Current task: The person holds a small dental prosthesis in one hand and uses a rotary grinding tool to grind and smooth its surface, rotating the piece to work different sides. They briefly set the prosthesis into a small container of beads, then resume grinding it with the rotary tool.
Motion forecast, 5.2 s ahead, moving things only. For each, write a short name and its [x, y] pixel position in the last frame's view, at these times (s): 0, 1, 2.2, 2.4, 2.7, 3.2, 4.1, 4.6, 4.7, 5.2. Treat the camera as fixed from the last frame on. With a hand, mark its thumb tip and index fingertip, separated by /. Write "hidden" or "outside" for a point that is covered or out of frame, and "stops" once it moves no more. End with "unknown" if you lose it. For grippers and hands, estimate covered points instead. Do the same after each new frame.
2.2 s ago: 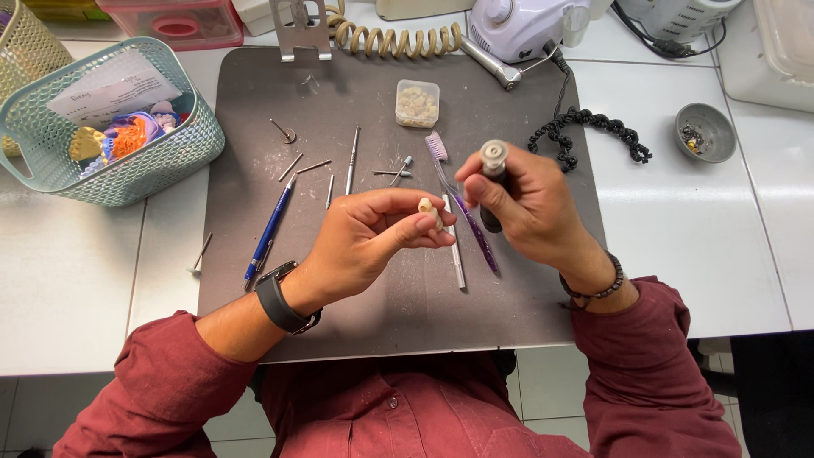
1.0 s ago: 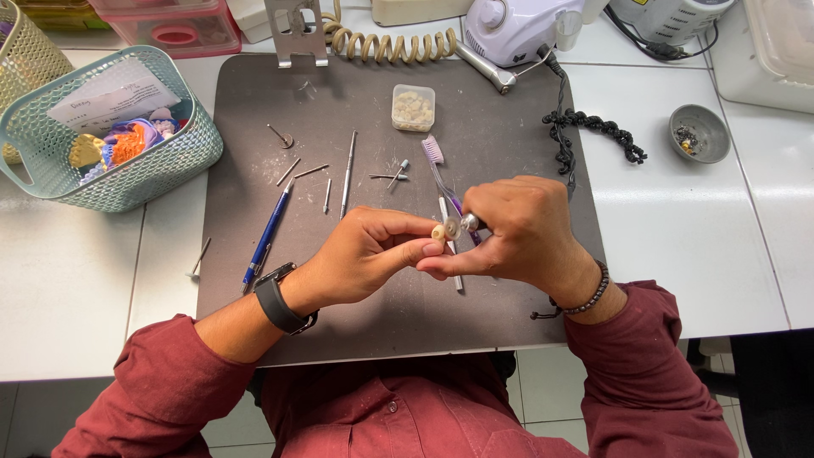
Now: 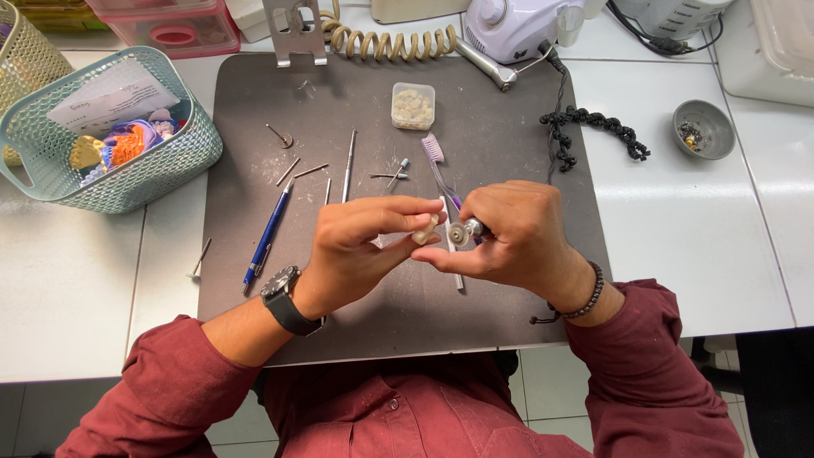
ivory multi-tooth dental bridge: [425, 230] [427, 239] [427, 239] [426, 239] [422, 234] [359, 152] [314, 129] [314, 129] [314, 129] [351, 155]
black rotary grinding handpiece: [481, 226] [464, 239] [462, 237] [462, 236] [478, 225] [487, 164] [495, 149] [474, 138] [486, 135] [490, 100]
light cutting disc on a shank: [458, 233] [436, 248] [435, 246] [434, 245] [457, 229] [460, 148] [485, 118] [444, 80] [473, 74] [440, 42]
left hand: [428, 235]/[428, 217] [424, 239]/[421, 227] [424, 236]/[421, 224] [423, 235]/[421, 225] [425, 233]/[421, 221] [351, 158]/[357, 152] [489, 165]/[490, 137] [525, 125]/[511, 155] [543, 121]/[525, 166] [339, 122]/[355, 93]
right hand: [420, 256]/[473, 225] [411, 260]/[473, 244] [411, 256]/[466, 239] [411, 256]/[465, 240] [422, 256]/[481, 229] [473, 174]/[476, 155] [469, 151]/[506, 94] [459, 172]/[466, 159] [461, 189]/[466, 179] [481, 129]/[510, 134]

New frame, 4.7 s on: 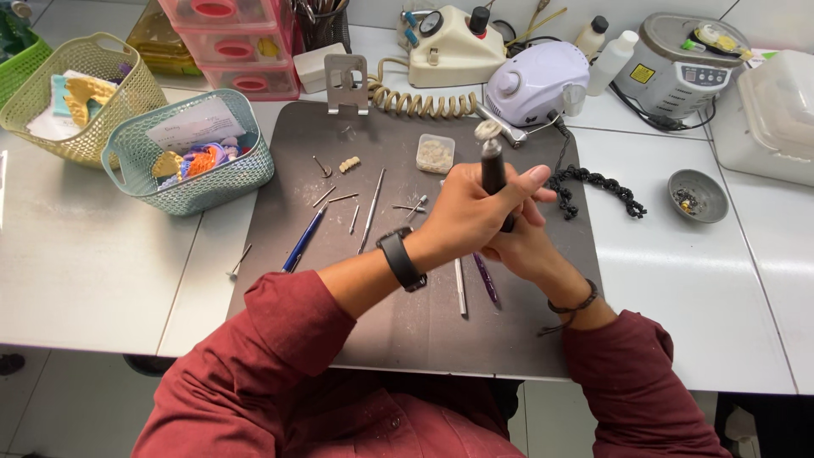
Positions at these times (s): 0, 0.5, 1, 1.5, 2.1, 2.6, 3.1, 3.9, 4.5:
ivory multi-tooth dental bridge: [350, 164] [378, 187] [407, 211] [438, 237] [439, 230] [441, 214] [442, 220] [440, 213] [364, 170]
black rotary grinding handpiece: [496, 181] [505, 155] [498, 178] stops
light cutting disc on a shank: [487, 130] [463, 104] [465, 138] stops
left hand: [543, 171]/[528, 209] [371, 160]/[388, 138] [386, 175]/[392, 160] [429, 247]/[430, 227] [426, 239]/[431, 220] [424, 224]/[429, 206] [427, 223]/[433, 209] [426, 224]/[429, 206] [366, 169]/[359, 175]
right hand: [472, 228]/[477, 220] [494, 178]/[520, 185] [490, 200]/[524, 195] [447, 249]/[447, 227] [447, 244]/[450, 223] [449, 226]/[452, 206] [444, 236]/[435, 201] [449, 221]/[449, 206] [460, 201]/[465, 188]

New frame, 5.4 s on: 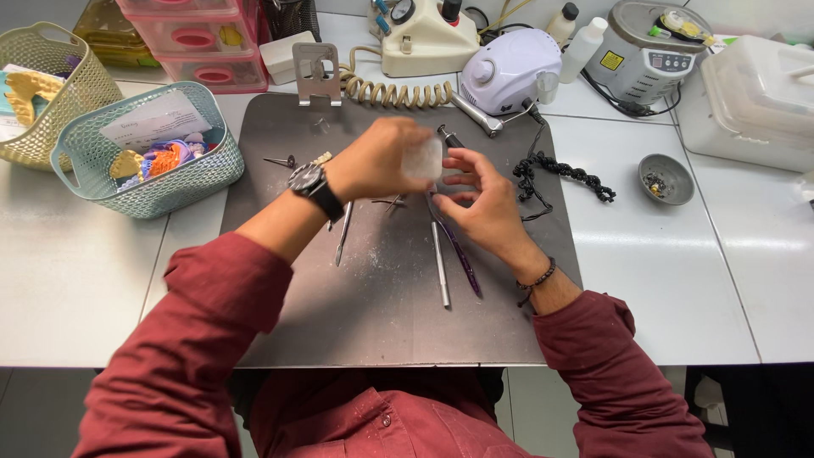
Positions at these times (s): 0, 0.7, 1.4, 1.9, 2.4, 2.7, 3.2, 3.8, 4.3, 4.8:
small clear lidded box of teeth: [422, 159] [381, 257] [383, 262] [377, 257] [383, 262] stops
purple toothbrush: [454, 239] [459, 222] [443, 201] stops
left hand: [449, 183]/[454, 127] [384, 281]/[391, 232] [380, 254]/[379, 238] [373, 204]/[373, 189] [376, 212]/[378, 204] [377, 215]/[380, 208] stops
right hand: [434, 197]/[447, 153] [404, 288]/[385, 219] [396, 281]/[386, 228] [397, 286]/[390, 231] [402, 251]/[404, 242] [397, 262]/[400, 250] [427, 227]/[426, 218] [407, 257]/[407, 249] [413, 264]/[396, 249] [409, 272]/[402, 250]

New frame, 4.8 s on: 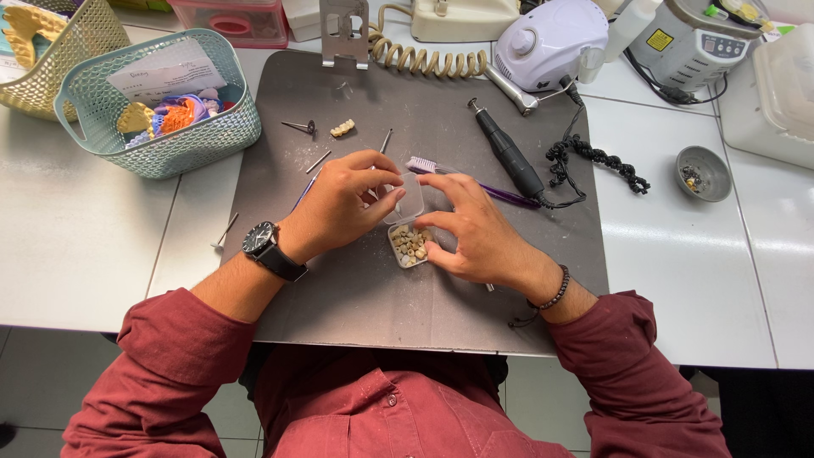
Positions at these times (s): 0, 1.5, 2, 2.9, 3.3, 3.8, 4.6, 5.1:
right hand: [426, 253]/[420, 230] [430, 248]/[432, 236] [431, 233]/[437, 225] [430, 221]/[414, 209] [434, 230]/[427, 219] [435, 231]/[430, 219] [440, 225]/[437, 221] [443, 226]/[444, 216]

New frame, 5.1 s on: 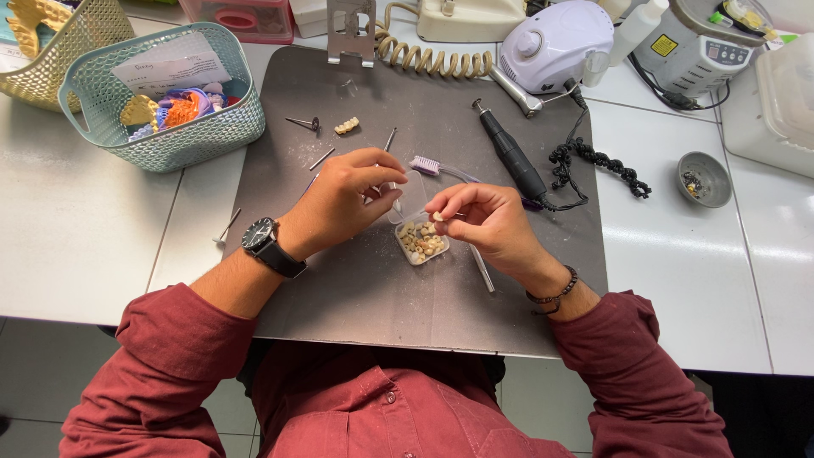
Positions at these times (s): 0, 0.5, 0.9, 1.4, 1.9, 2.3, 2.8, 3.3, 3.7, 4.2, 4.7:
black rotary grinding handpiece: [514, 155] [514, 155] [514, 155] [514, 155] [514, 155] [507, 146] [505, 144] [516, 157] [487, 193] [493, 198] [492, 204]
small clear lidded box of teeth: [422, 239] [413, 223] [421, 147] [435, 124] stops
single ivory tooth crown: [438, 216] [460, 184] [457, 173] [449, 174] [435, 180] [434, 184] [432, 190] [431, 195] [433, 202] [439, 209] [437, 209]
light cutting disc on a shank: [477, 103] [477, 103] [477, 103] [477, 103] [477, 103] [477, 104] [477, 103] [498, 112] [468, 154] [487, 164] [486, 172]
left hand: [399, 194]/[405, 181] [407, 263]/[406, 229] [431, 171]/[427, 149] [430, 158]/[449, 126] [424, 189]/[429, 177] [403, 159]/[414, 144] [398, 206]/[408, 198] [425, 204]/[436, 186] [424, 211]/[433, 191] [428, 221]/[438, 203] [424, 218]/[435, 197]
right hand: [444, 225]/[445, 216] [456, 192]/[464, 182] [459, 182]/[464, 170] [452, 186]/[458, 173] [453, 181]/[439, 181] [484, 152]/[501, 121] [486, 151]/[500, 122] [489, 156]/[497, 146] [443, 214]/[449, 189] [449, 212]/[454, 196] [445, 217]/[455, 202]

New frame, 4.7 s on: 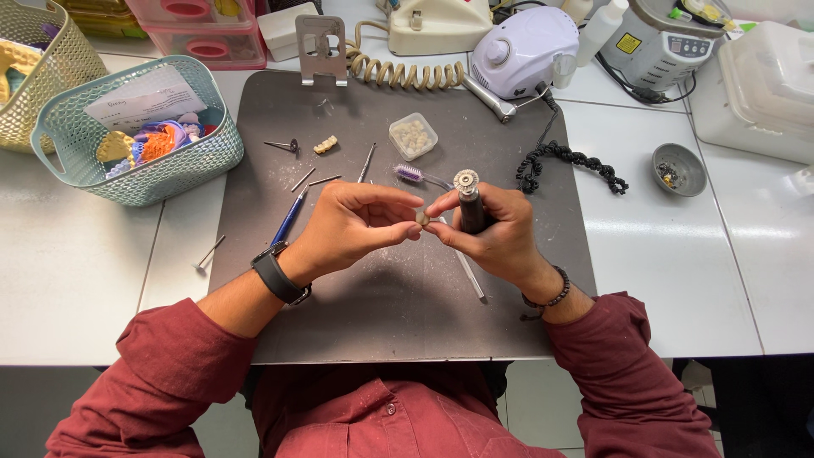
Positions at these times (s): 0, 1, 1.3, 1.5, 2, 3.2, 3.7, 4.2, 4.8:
black rotary grinding handpiece: [472, 212] [534, 158] [533, 139] [537, 139] [508, 134] [476, 164] [480, 165] [505, 164] [526, 146]
single ivory tooth crown: [422, 219] hidden hidden hidden [404, 230] [404, 230] [404, 230] hidden hidden
light cutting disc on a shank: [466, 179] [543, 103] [537, 65] [537, 49] hidden hidden hidden [328, 159] [328, 159]
dark grinding disc on a shank: [286, 145] [286, 145] [286, 145] [286, 145] hidden [437, 74] [462, 107] [501, 98] [538, 78]
left hand: [410, 229]/[419, 207] [592, 169]/[573, 164] [586, 135]/[581, 168] [561, 108]/[572, 87] [325, 150]/[314, 155] [436, 89]/[453, 44] [455, 141]/[482, 79] [515, 184]/[515, 155] [400, 243]/[406, 234]
right hand: [431, 226]/[438, 211] [497, 157]/[514, 155] [492, 165]/[503, 169] [492, 160]/[502, 172] [479, 160]/[493, 174] [444, 190]/[466, 201] [447, 189]/[465, 198] [460, 191]/[471, 193] [495, 160]/[493, 164]

